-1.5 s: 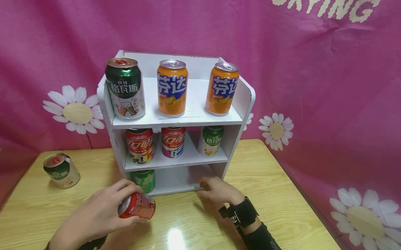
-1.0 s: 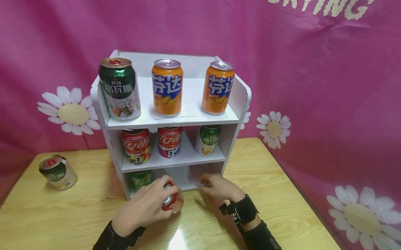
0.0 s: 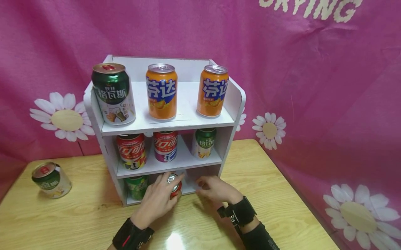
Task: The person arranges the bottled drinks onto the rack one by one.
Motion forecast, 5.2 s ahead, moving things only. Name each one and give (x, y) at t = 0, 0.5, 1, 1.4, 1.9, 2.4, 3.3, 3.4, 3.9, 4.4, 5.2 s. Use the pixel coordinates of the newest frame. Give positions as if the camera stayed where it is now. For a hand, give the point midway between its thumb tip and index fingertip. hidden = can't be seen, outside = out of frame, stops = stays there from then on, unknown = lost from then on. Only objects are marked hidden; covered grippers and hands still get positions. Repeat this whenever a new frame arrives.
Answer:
left hand: (185, 182) (183, 177) (180, 173) (179, 173) (178, 171) (178, 173) (176, 175) (175, 175) (175, 174) (175, 174) (134, 209)

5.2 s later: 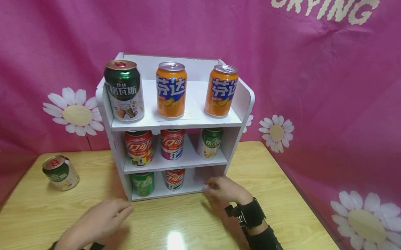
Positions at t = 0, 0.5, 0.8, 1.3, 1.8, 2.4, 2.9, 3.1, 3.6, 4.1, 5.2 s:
green and white kvass can: (61, 173) (61, 173) (66, 174) (66, 172) (74, 191) (96, 222) (151, 217) (169, 212) (194, 193) (204, 182) (206, 175)
left hand: (139, 205) (67, 158) (72, 157) (75, 160) (84, 175) (114, 206) (166, 208) (184, 206) (208, 189) (215, 180) (213, 168)
right hand: (207, 186) (208, 185) (208, 185) (217, 192) (220, 192) (222, 193) (223, 191) (224, 190) (224, 190) stops

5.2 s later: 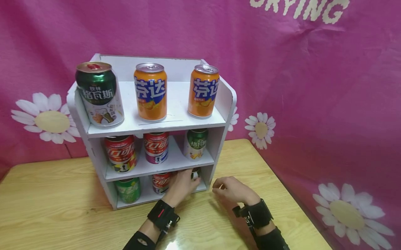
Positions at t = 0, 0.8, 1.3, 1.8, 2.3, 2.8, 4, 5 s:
left hand: (201, 169) (194, 168) (193, 169) (195, 169) (196, 168) (195, 170) stops

